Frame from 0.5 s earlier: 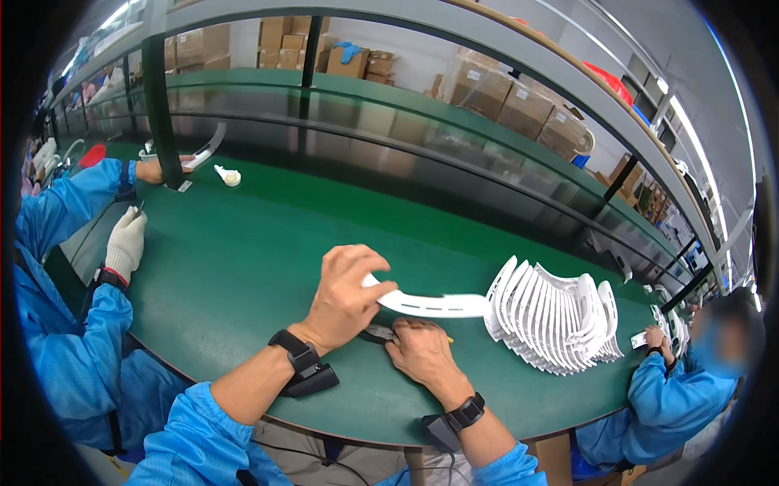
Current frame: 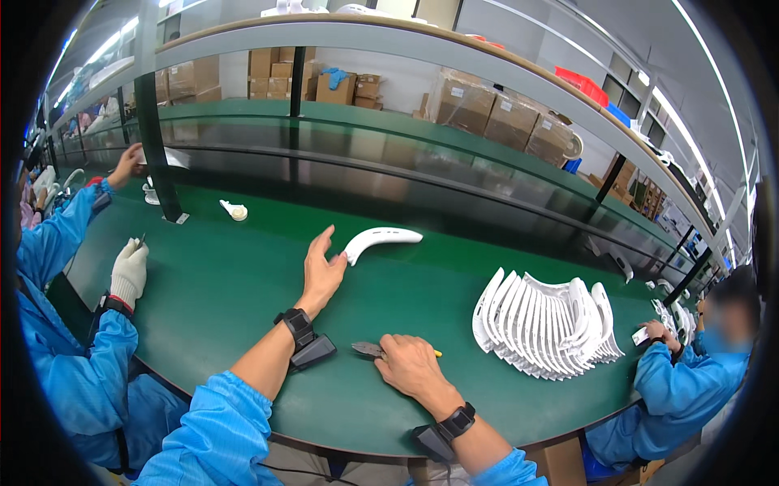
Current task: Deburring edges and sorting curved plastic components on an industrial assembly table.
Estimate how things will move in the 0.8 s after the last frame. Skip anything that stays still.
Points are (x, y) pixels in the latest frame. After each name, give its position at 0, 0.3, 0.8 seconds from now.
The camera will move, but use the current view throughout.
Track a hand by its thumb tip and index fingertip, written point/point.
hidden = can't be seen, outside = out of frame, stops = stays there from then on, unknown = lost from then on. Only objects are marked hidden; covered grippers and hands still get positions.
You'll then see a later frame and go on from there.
yellow-handled cutting pliers: (379, 351) (378, 348) (353, 350)
left hand: (340, 254)/(333, 234) (361, 268)/(361, 260) (360, 272)/(355, 251)
right hand: (379, 357)/(390, 350) (379, 355)/(389, 347) (361, 355)/(370, 351)

